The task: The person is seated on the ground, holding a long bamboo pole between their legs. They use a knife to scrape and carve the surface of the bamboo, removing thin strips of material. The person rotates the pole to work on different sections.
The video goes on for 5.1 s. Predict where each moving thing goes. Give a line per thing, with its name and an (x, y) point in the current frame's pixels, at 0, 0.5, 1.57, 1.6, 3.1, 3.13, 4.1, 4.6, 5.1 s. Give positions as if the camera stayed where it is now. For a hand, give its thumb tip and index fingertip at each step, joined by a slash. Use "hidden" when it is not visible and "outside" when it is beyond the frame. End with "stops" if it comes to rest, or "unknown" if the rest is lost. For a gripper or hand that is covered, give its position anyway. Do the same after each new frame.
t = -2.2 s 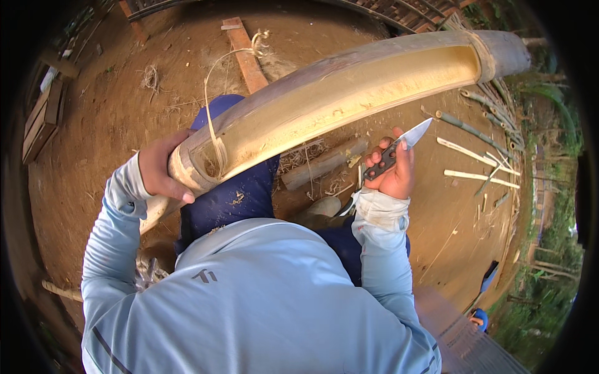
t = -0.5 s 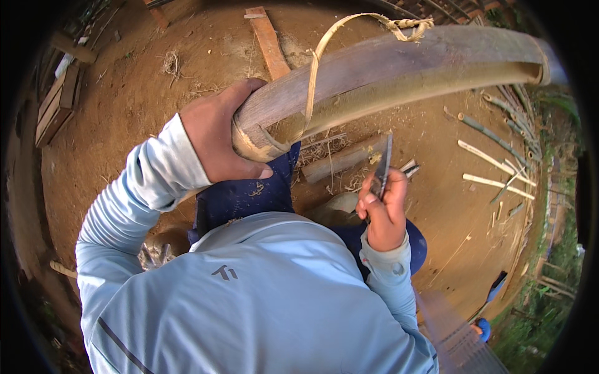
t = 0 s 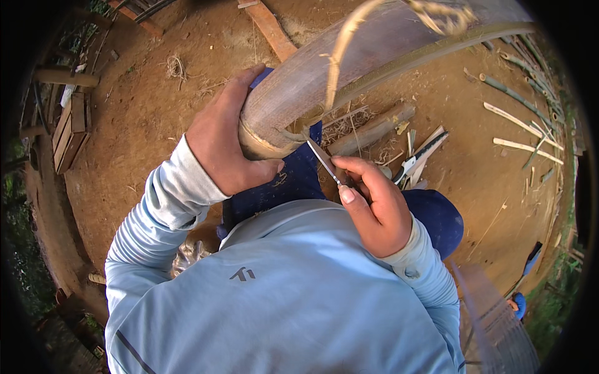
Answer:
bamboo pole with slot: (356, 56) (335, 73) (301, 59) (299, 57) (305, 37) (305, 36) (319, 37) (320, 36) (330, 35)
small knife: (332, 170) (332, 165) (304, 145) (302, 141) (287, 128) (285, 127) (339, 114) (383, 128) (315, 116)
long curled bamboo strip: (360, 14) (387, 38) (354, 53) (352, 52) hidden hidden (314, 104) hidden hidden
left hand: (277, 163)/(261, 74) (278, 171)/(262, 90) (261, 162)/(234, 89) (260, 160)/(233, 89) (259, 155)/(229, 87) (259, 155)/(229, 86) (263, 156)/(235, 85) (264, 154)/(238, 84) (265, 159)/(239, 85)
right hand: (346, 190)/(340, 165) (342, 173)/(336, 158) (314, 152)/(312, 148) (312, 149)/(311, 145) (298, 142)/(302, 138) (297, 143)/(300, 138) (307, 116)/(305, 133) (366, 134)/(371, 135) (290, 126)/(291, 111)

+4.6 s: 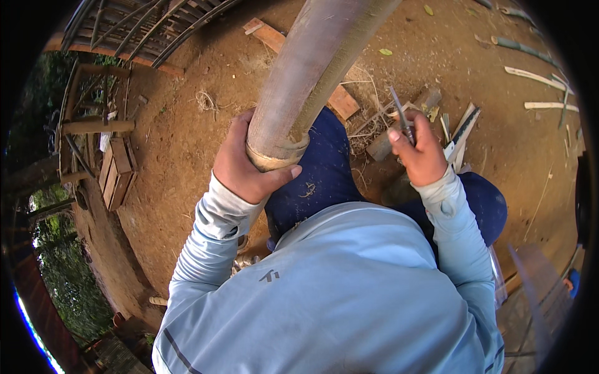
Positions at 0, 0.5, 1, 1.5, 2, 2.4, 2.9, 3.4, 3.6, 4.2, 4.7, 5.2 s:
bamboo pole with slot: (316, 51) (324, 49) (326, 46) (327, 41) (323, 37) (325, 34) (343, 21) (358, 21) (351, 17) (351, 20) (346, 25) (347, 31)
small knife: (403, 122) (334, 126) (370, 128) (378, 129) (389, 125) (414, 106) outside hidden hidden hidden outside (425, 1)
left hand: (296, 169)/(260, 112) (297, 174)/(260, 113) (294, 173)/(261, 108) (284, 169)/(264, 105) (275, 167)/(266, 104) (278, 170)/(265, 104) (281, 174)/(262, 108) stops
right hand: (389, 132)/(395, 131) (313, 140)/(312, 126) (343, 137)/(350, 138) (363, 134)/(364, 130) (390, 127)/(383, 129) (419, 99)/(409, 108) outside/(453, 9) unknown

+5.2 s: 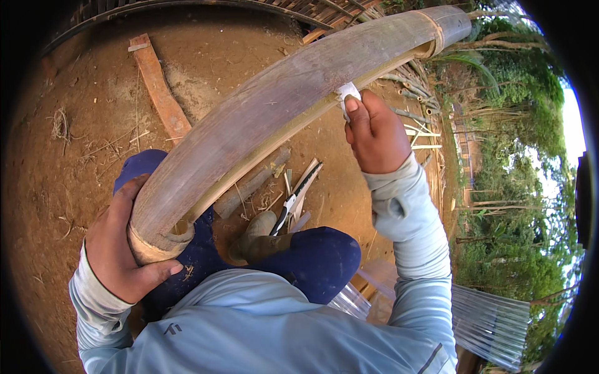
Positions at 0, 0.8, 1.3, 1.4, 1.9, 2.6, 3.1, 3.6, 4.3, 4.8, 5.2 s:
bamboo pole with slot: (267, 110) (254, 116) (250, 119) (249, 122) (247, 123) (231, 138) (229, 143) (223, 144) (218, 152) (223, 145) (226, 152)
small knife: (348, 98) (340, 101) (336, 103) (343, 101) (283, 143) (299, 137) (300, 132) (281, 139) (276, 151) (220, 188) (214, 195)
thin bamboo shaving: hidden hidden hidden hidden hidden hidden hidden (232, 184) (213, 206) (199, 213) (197, 218)
right hand: (354, 94)/(354, 110) (338, 105)/(341, 122) (340, 109)/(340, 125) (328, 119)/(328, 131) (291, 137)/(298, 151) (307, 137)/(314, 148) (297, 139)/(305, 153) (275, 153)/(285, 163) (252, 178)/(264, 181) (228, 194)/(237, 188) (218, 207)/(227, 201)

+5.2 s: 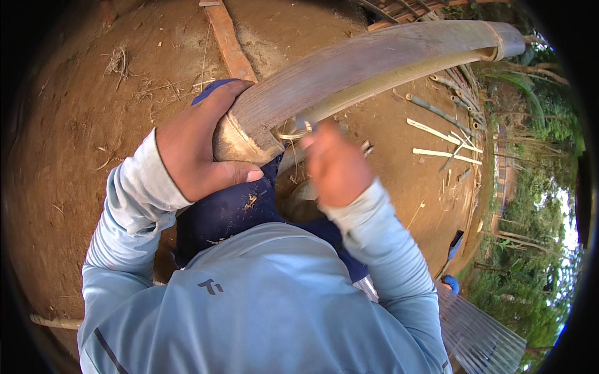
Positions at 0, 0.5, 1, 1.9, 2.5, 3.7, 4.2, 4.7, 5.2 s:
bamboo pole with slot: (337, 82) (340, 79) (340, 75) (325, 79) (339, 62) (350, 58) (355, 57) stops
small knife: (302, 127) (299, 128) (316, 141) (339, 166) (268, 163) (453, 64) (445, 64) (442, 65) (388, 81)
thin bamboo shaving: (292, 136) (288, 137) (279, 139) hidden hidden hidden hidden hidden hidden
left hand: (251, 174)/(247, 87) (250, 176)/(248, 88) (246, 177)/(243, 84) (246, 186)/(231, 88) (242, 182)/(226, 89) (237, 190)/(223, 94) stops
right hand: (305, 137)/(311, 136) (302, 141)/(310, 142) (290, 150)/(295, 137) (316, 168)/(322, 167) (276, 163)/(278, 152) (454, 70)/(447, 75) (445, 70)/(437, 76) (437, 72)/(431, 77) (407, 83)/(399, 87)

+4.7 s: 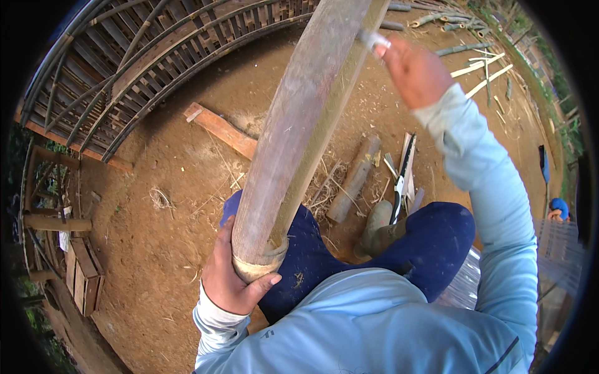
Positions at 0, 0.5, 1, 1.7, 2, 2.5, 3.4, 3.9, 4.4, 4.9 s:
bamboo pole with slot: (305, 108) (303, 109) (299, 114) (300, 117) (303, 117) (295, 134) (290, 145) (290, 149) stops
small knife: (373, 41) (341, 111) (348, 94) (334, 134) (331, 144) (340, 121) (326, 150) (297, 219) (298, 222) (308, 219)
right hand: (373, 56)/(378, 61) (354, 101)/(358, 103) (345, 118)/(352, 120) (342, 134)/(352, 134) (338, 145)/(346, 143) (334, 146)/(346, 143) (322, 175)/(336, 175) (306, 222)/(317, 219) (307, 224)/(319, 220) (312, 225)/(326, 227)

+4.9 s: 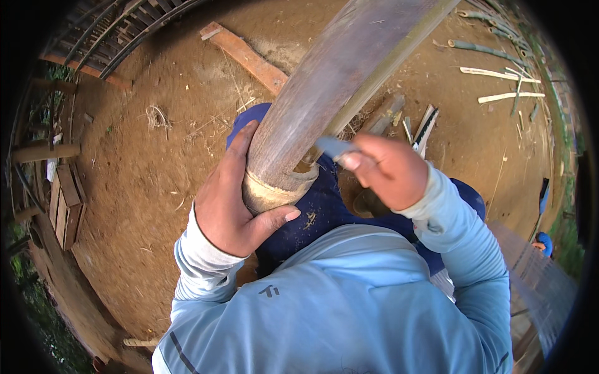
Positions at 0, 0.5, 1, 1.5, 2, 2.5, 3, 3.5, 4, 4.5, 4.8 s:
bamboo pole with slot: (346, 65) (340, 66) (337, 66) (337, 65) (337, 64) (332, 75) (325, 88) (324, 88) (316, 79) (319, 80) (324, 75)
small knife: (341, 150) (317, 169) (337, 153) (344, 160) (346, 153) (362, 186) (337, 187) (321, 176) (352, 172) (379, 168) (332, 169)
small curly bamboo shaving: hidden hidden (315, 166) (329, 159) (318, 169) (339, 167) (340, 169) (334, 164) (328, 162) (322, 160) hidden
left hand: (295, 214)/(250, 124) (293, 216)/(246, 125) (292, 218)/(243, 127) (290, 216)/(244, 126) (292, 217)/(246, 125) (298, 223)/(243, 129) (299, 226)/(243, 140) (297, 225)/(240, 140) (291, 216)/(236, 137) stops
right hand: (346, 156)/(357, 164) (320, 181)/(301, 158) (323, 168)/(317, 153) (325, 170)/(323, 162) (322, 173)/(322, 178) (362, 201)/(358, 185) (350, 198)/(352, 190) (334, 182)/(337, 177) (314, 166)/(316, 158) (348, 182)/(350, 161) (321, 172)/(315, 153)

